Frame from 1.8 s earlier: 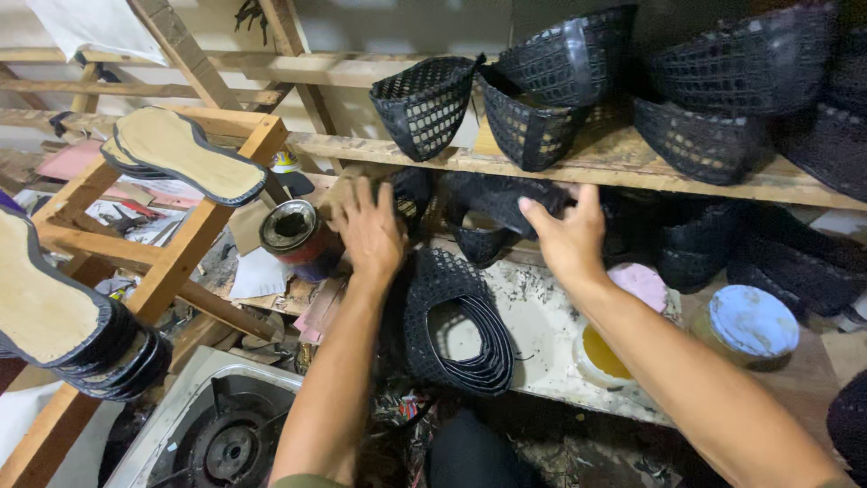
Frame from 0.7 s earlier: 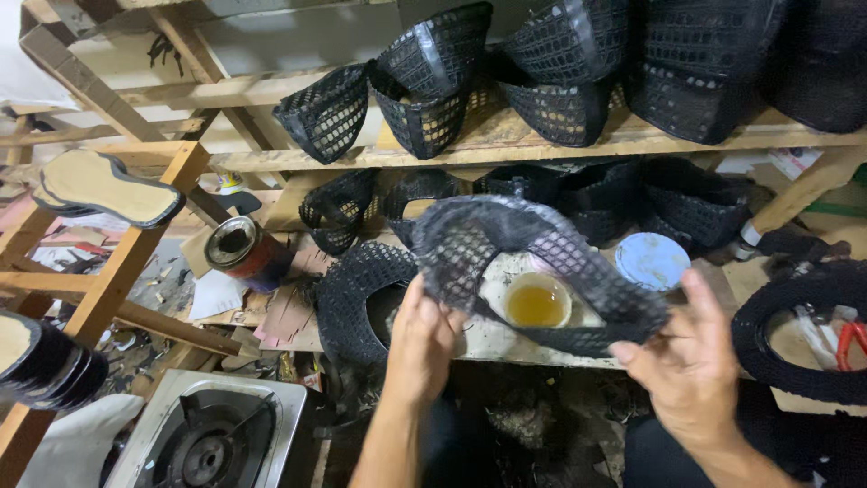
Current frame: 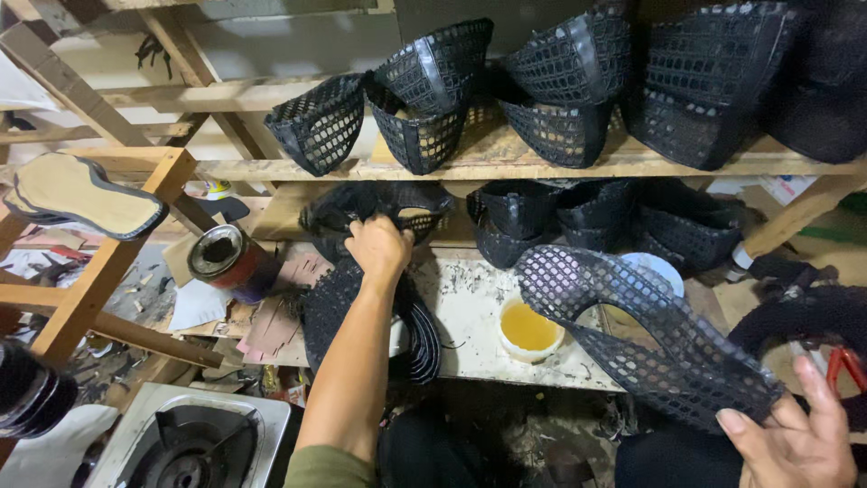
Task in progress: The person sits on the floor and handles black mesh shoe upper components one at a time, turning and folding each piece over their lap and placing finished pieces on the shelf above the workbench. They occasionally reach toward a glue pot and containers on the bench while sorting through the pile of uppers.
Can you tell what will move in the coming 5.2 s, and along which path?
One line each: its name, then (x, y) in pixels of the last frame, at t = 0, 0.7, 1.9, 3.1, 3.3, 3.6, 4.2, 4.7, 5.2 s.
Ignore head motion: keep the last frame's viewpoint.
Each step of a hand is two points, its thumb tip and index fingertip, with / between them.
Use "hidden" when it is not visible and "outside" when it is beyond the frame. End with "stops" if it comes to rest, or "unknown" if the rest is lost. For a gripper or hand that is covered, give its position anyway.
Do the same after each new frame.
black mesh shoe upper: (643, 332) (629, 341) (724, 339) (512, 246) (462, 203) (448, 199) stops
black mesh shoe upper: (417, 211) (392, 240) (421, 262) (420, 228) stops
black mesh shoe upper: (332, 228) (332, 228) (332, 228) (342, 224) (341, 220) (330, 231) (310, 228) (305, 244) (314, 238)
black mesh shoe upper: (344, 206) (344, 206) (344, 206) (351, 211) (349, 209) (344, 218) (330, 213) (331, 226) (322, 218)
left hand: (411, 230)/(387, 226) (380, 294)/(371, 290) (412, 326)/(394, 319) (312, 218)/(296, 200) (322, 222)/(281, 181) (334, 244)/(259, 205) (285, 214)/(249, 185) (307, 272)/(268, 220) (303, 251)/(274, 218)
right hand: (729, 417)/(800, 372) (715, 432)/(765, 389) (779, 473)/(842, 444) (549, 285)/(585, 240) (463, 208)/(505, 167) (432, 240)/(465, 191) (286, 244)/(319, 171) (322, 243)/(357, 183) (306, 239)/(331, 180)

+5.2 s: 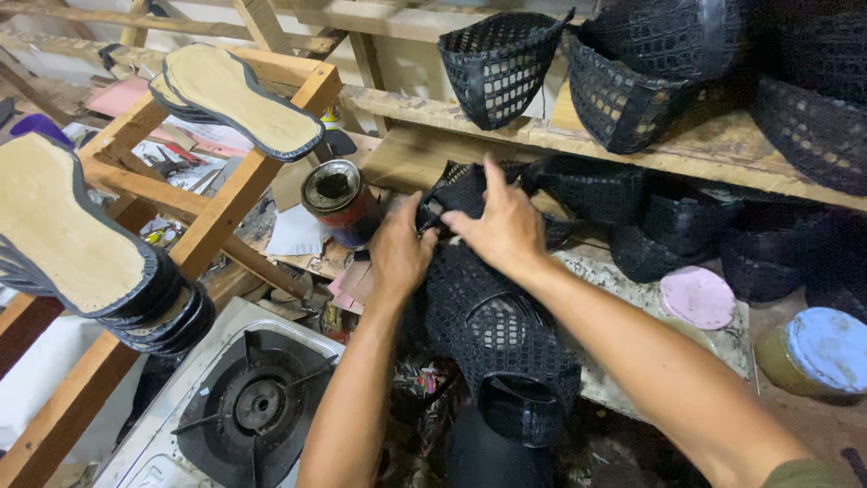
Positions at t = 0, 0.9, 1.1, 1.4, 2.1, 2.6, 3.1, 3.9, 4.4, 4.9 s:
black mesh shoe upper: (440, 210) (443, 256) (445, 295) (443, 309) (400, 199) (481, 213) stops
black mesh shoe upper: (467, 192) (611, 277) (662, 308) (701, 327) (842, 430) (689, 385) (530, 187) (520, 211) stops
black mesh shoe upper: hidden hidden hidden hidden hidden hidden hidden outside (468, 477) (455, 464)
left hand: (436, 226)/(417, 180) (415, 370)/(384, 344) (433, 434)/(394, 407) (423, 456)/(382, 432) (404, 229)/(375, 216) (454, 206)/(440, 191) (455, 438)/(438, 406) outside (501, 465)/(511, 459) (528, 486)/(533, 465)
right hand: (449, 215)/(492, 149) (664, 406)/(750, 331) (724, 450)/(840, 382) (791, 487)/outside outside outside (558, 242)/(616, 187) outside outside outside

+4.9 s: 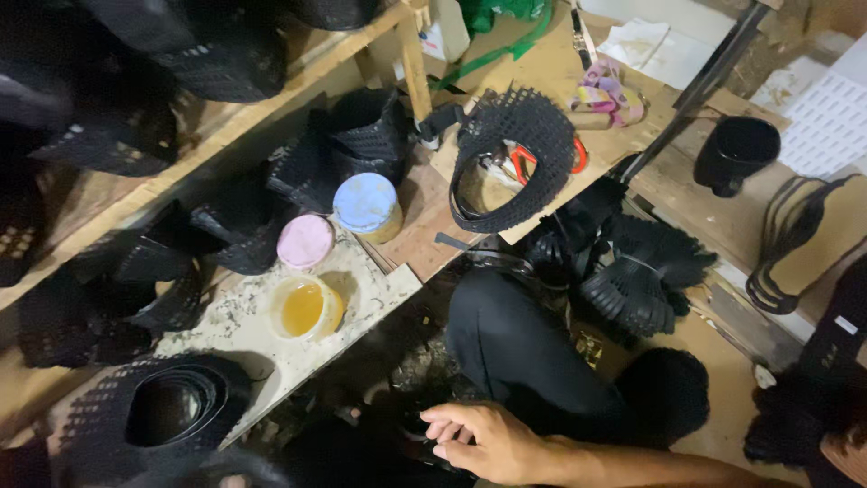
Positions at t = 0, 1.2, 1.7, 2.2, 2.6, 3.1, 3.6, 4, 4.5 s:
black mesh shoe upper: (230, 472) hidden hidden hidden hidden outside stops
bundle of black mesh uppers: (664, 396) (670, 407) (679, 390) (660, 415) (519, 379) (426, 393) (358, 449) (369, 441) (372, 438)
small bunch of black mesh uppers: hidden hidden hidden hidden hidden hidden (514, 309) (516, 288) (516, 289)
left hand: (279, 422)/(276, 405) (422, 486)/(412, 466) unknown
right hand: (440, 450)/(424, 418) (666, 420)/(694, 381) (629, 413)/(658, 373) (697, 461)/(698, 404) (610, 449)/(604, 393) (541, 383)/(539, 336) (624, 326)/(581, 291) (610, 310)/(571, 285) (618, 313)/(584, 291)

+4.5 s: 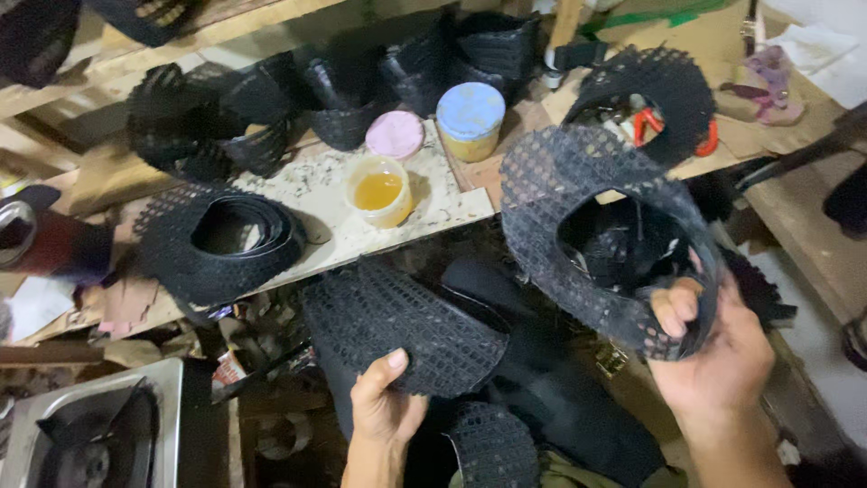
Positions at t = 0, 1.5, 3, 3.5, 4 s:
bundle of black mesh uppers: (404, 329) (452, 321) (391, 323) (461, 318) (443, 316)
small bunch of black mesh uppers: (610, 237) hidden (573, 241) (565, 265) (556, 291)
left hand: (398, 356)/(411, 320) (452, 359)/(447, 309) (401, 347)/(386, 311) (450, 342)/(437, 311) (444, 353)/(433, 307)
right hand: (724, 294)/(690, 260) (543, 376)/(563, 310) (683, 322)/(662, 267) (575, 377)/(592, 305) (614, 357)/(632, 272)

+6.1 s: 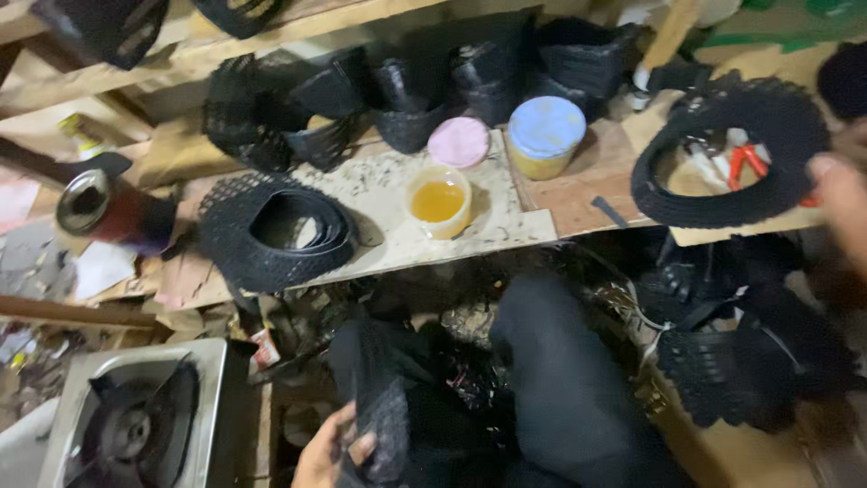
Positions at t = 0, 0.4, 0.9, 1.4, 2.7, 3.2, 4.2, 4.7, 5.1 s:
black mesh shoe upper: (377, 407) (456, 362) (435, 337) (404, 324) (363, 356) (368, 343) (338, 346) (358, 365) (350, 348)
left hand: (375, 434)/(367, 403) (494, 423)/(494, 389) (448, 331)/(438, 313) (403, 320)/(393, 311) (375, 357)/(367, 348) (383, 316)/(398, 309) (359, 312)/(371, 293) (379, 331)/(398, 332) (392, 319)/(401, 302)
right hand: (777, 202)/(779, 175) (544, 340)/(548, 294) (509, 355)/(500, 303) (521, 286)/(514, 249) (425, 223)/(420, 173) (433, 225)/(431, 218) (454, 270)/(419, 267) (432, 209)/(432, 179) (448, 311)/(414, 289)

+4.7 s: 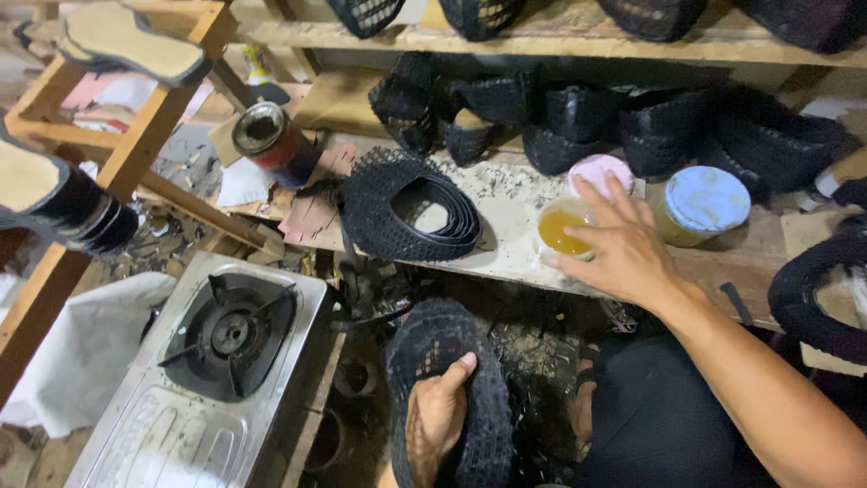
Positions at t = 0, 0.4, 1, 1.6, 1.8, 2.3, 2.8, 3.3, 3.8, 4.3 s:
black mesh shoe upper: (450, 393) (462, 388) (477, 391) (431, 382) (438, 378) (499, 385) (482, 379) (473, 373) (464, 372) (478, 374)
left hand: (465, 359)/(479, 365) (490, 359)/(501, 345) (500, 362)/(508, 342) (450, 368)/(456, 359) (457, 373)/(463, 360) (523, 360)/(538, 343) (501, 336)/(509, 319) (503, 347)/(508, 354) (486, 336)/(478, 356) (499, 337)/(492, 352)
right hand: (560, 268)/(569, 239) (554, 380)/(532, 349) (559, 364)/(532, 352) (541, 296)/(555, 262) (566, 302)/(580, 300) (578, 372)/(552, 347) (575, 369)/(543, 353) (546, 313)/(544, 272) (541, 356)/(521, 326) (559, 354)/(528, 337)

